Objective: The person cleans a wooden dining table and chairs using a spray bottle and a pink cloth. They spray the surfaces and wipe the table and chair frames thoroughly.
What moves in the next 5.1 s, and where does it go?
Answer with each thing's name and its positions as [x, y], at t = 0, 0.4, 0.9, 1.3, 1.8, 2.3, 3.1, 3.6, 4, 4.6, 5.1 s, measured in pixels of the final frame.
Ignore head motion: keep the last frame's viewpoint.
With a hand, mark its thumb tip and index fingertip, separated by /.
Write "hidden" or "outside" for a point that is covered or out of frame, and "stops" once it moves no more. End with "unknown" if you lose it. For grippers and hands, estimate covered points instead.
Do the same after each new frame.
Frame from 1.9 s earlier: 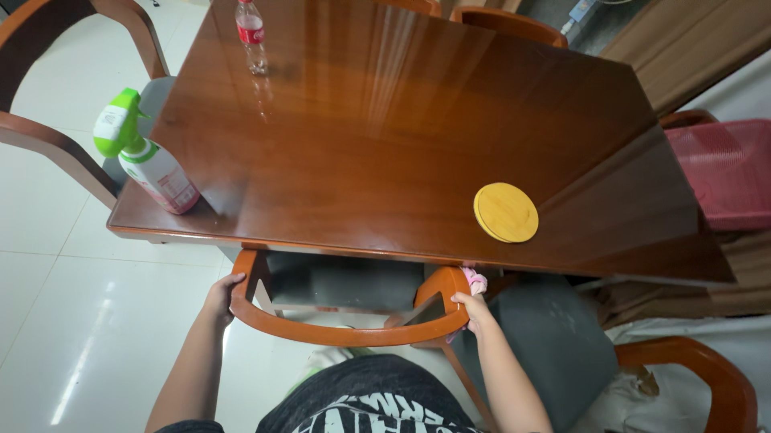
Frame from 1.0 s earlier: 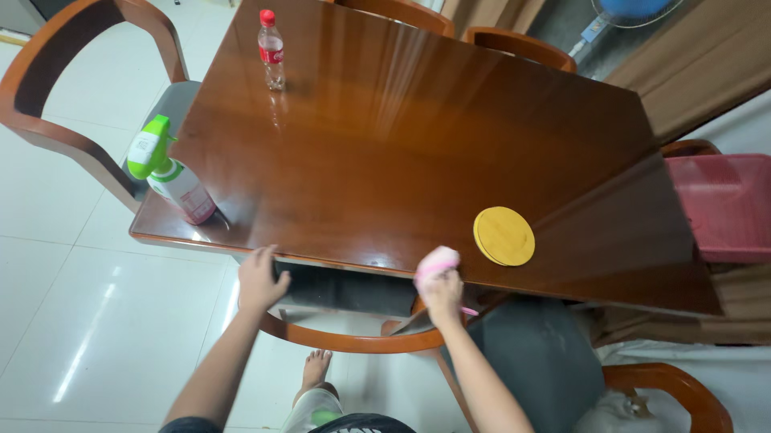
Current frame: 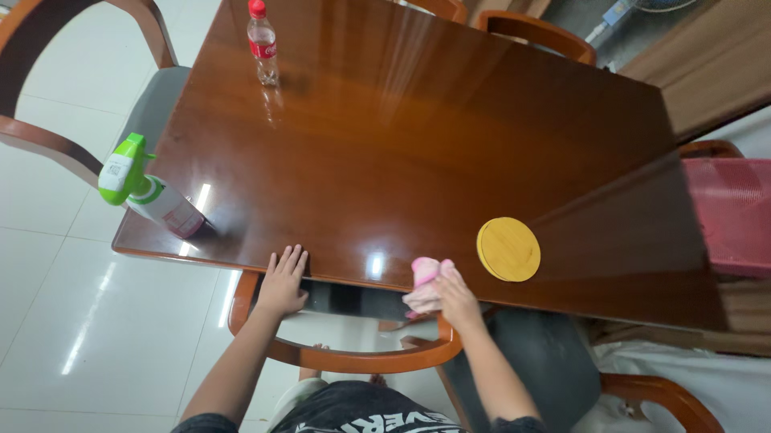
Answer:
spray bottle with green trigger: [157, 200] [157, 200] [157, 200] [157, 200] [152, 193] [268, 210] [485, 406] outside outside outside outside
pink cloth: [425, 285] [443, 287] [459, 296] [382, 305] [383, 287] [436, 325] outside outside outside outside [483, 414]
wooden chair with gray seat: [554, 373] [554, 373] [554, 373] [554, 373] [554, 373] [554, 373] outside outside [569, 415] [557, 421] [537, 415]
left hand: [302, 292]/[304, 250] [350, 323]/[358, 289] [338, 314]/[329, 316] [226, 265]/[198, 256] [183, 189]/[116, 177] [280, 212]/[280, 175] [496, 411]/[507, 378] outside/[466, 406] outside/[467, 429] outside outside
right hand: [443, 292]/[434, 280] [457, 297]/[450, 286] [464, 299]/[469, 286] [406, 308]/[407, 289] [399, 292]/[399, 276] [453, 333]/[455, 322] outside outside outside [507, 432]/outside [489, 408]/[470, 407]

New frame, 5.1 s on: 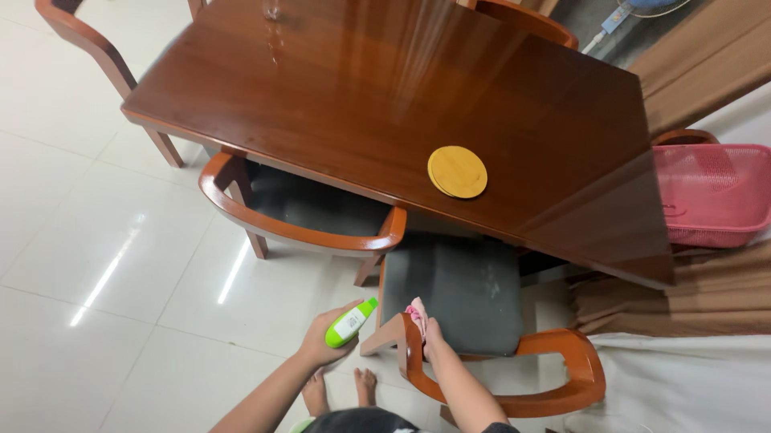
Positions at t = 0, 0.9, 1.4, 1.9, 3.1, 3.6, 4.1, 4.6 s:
spray bottle with green trigger: [348, 326] [382, 359] [383, 349] [382, 339] [403, 304] [397, 285] [402, 272] [416, 263]
pink cloth: [418, 318] [494, 354] [483, 369] [481, 365] [495, 326] [485, 309] [481, 294] [484, 283]
wooden chair with gray seat: [465, 318] [470, 315] [476, 314] [476, 310] [490, 288] [485, 279] [483, 267] [486, 260]
left hand: [354, 335]/[363, 302] [391, 368]/[403, 333] [392, 361]/[393, 323] [390, 344]/[391, 313] [412, 310]/[411, 281] [411, 287]/[405, 260] [413, 275]/[403, 247] [425, 269]/[413, 242]
right hand: [425, 312]/[407, 311] [498, 368]/[506, 347] [486, 405]/[504, 380] [488, 401]/[503, 380] [503, 354]/[518, 338] [492, 334]/[507, 322] [487, 317]/[503, 305] [490, 306]/[504, 286]

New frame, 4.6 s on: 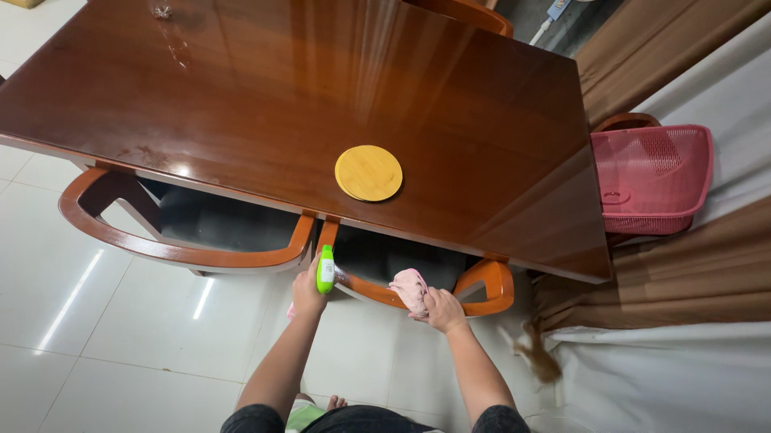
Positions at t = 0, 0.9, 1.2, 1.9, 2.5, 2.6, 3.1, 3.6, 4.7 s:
spray bottle with green trigger: [319, 277] [333, 278] [378, 270] [474, 373] [431, 376] [420, 372] [376, 356] [357, 342] [478, 362]
pink cloth: [410, 291] [452, 189] stops
left hand: [336, 282]/[320, 253] [351, 283]/[340, 249] [398, 284]/[380, 226] [374, 304]/[387, 293] [344, 280]/[354, 272] [339, 280]/[348, 268] [313, 285]/[321, 263] [304, 293]/[314, 276] [362, 284]/[369, 275]
right hand: [408, 317]/[422, 294] [418, 237]/[447, 209] [355, 285]/[380, 249] [481, 338]/[487, 327] [422, 344]/[424, 331] [410, 343]/[412, 325] [360, 336]/[367, 310] [337, 327]/[343, 294] [485, 329]/[495, 319]

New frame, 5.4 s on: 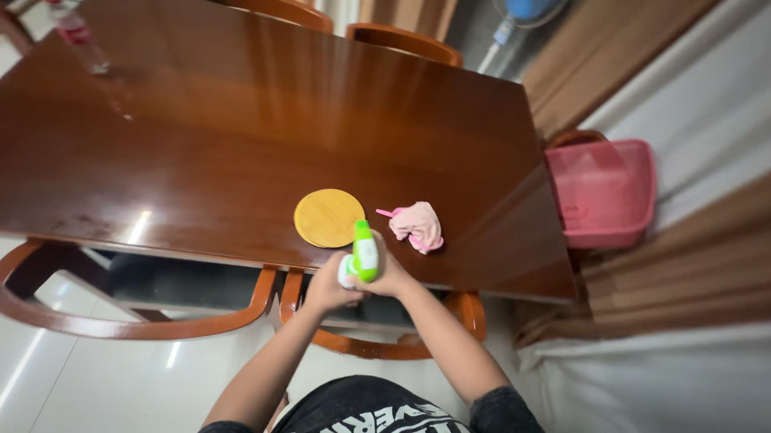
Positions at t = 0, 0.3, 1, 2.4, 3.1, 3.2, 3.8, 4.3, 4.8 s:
spray bottle with green trigger: [359, 261] [277, 231] [252, 207] [260, 221] stops
pink cloth: [417, 226] [411, 219] [477, 308] [345, 342] [291, 295] [287, 302] [352, 341] [437, 345] [381, 347]
left hand: [367, 293]/[354, 258] [299, 251]/[265, 228] [277, 224]/[243, 204] [252, 325]/[256, 312] [259, 333]/[267, 312] [262, 333]/[276, 309] [330, 370]/[349, 330] [330, 350]/[329, 332] [332, 348]/[327, 327]
right hand: [355, 275]/[366, 233] [404, 229]/[407, 206] [487, 296]/[486, 286] [360, 353]/[363, 333] [289, 313]/[314, 307] [293, 323]/[311, 314] [362, 355]/[371, 341] [452, 351]/[451, 338] [394, 362]/[399, 341]

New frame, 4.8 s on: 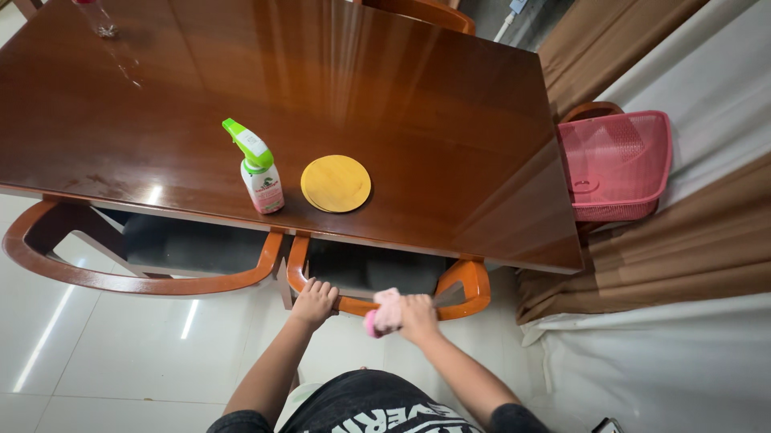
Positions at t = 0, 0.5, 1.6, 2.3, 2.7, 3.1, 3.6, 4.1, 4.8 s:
pink cloth: [384, 312] [375, 309] [397, 236] [561, 255] [529, 245] [585, 236] [547, 211] [501, 215] [364, 232]
left hand: [337, 312]/[331, 292] [325, 314]/[340, 278] [369, 256]/[372, 236] [420, 258]/[428, 237] [433, 261]/[437, 237] [450, 259]/[449, 234] [421, 241]/[417, 219] [383, 249]/[373, 233] [297, 268]/[289, 263]
right hand: [397, 327]/[402, 306] [376, 317]/[382, 302] [415, 250]/[411, 224] [554, 272]/[584, 249] [523, 257]/[547, 239] [578, 242]/[596, 229] [537, 219]/[547, 204] [485, 227]/[501, 205] [363, 253]/[359, 222]

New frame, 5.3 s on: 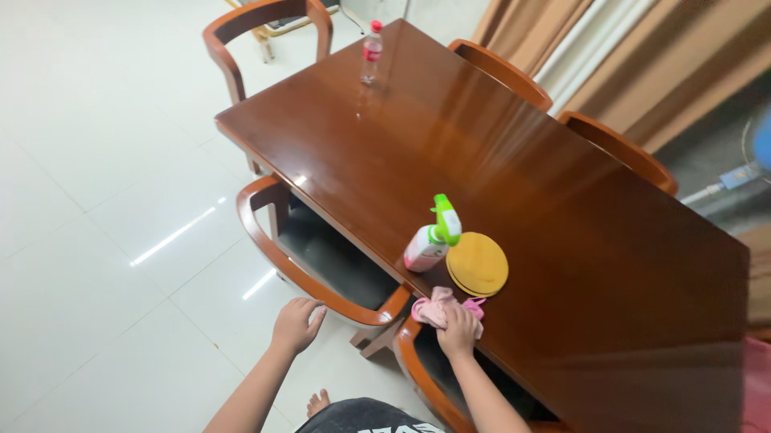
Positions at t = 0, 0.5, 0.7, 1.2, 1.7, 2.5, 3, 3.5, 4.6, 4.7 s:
pink cloth: [443, 309] [371, 241] [367, 235] [350, 216] [387, 217] [304, 166] [403, 199] [240, 116] [402, 215] [405, 206]
left hand: [324, 310]/[320, 304] [293, 296]/[290, 291] [264, 289]/[262, 286] [258, 259]/[259, 257] [248, 222]/[251, 219] [280, 170]/[286, 153] [252, 158]/[263, 149] [214, 110]/[218, 105] [255, 122]/[261, 116] [247, 118]/[254, 112]
right hand: [438, 319]/[443, 301] [374, 254]/[384, 235] [368, 249]/[376, 225] [350, 216]/[358, 199] [370, 227]/[380, 216] [291, 180]/[291, 165] [386, 194]/[405, 189] [227, 130]/[225, 110] [391, 208]/[412, 206] [396, 196]/[415, 194]

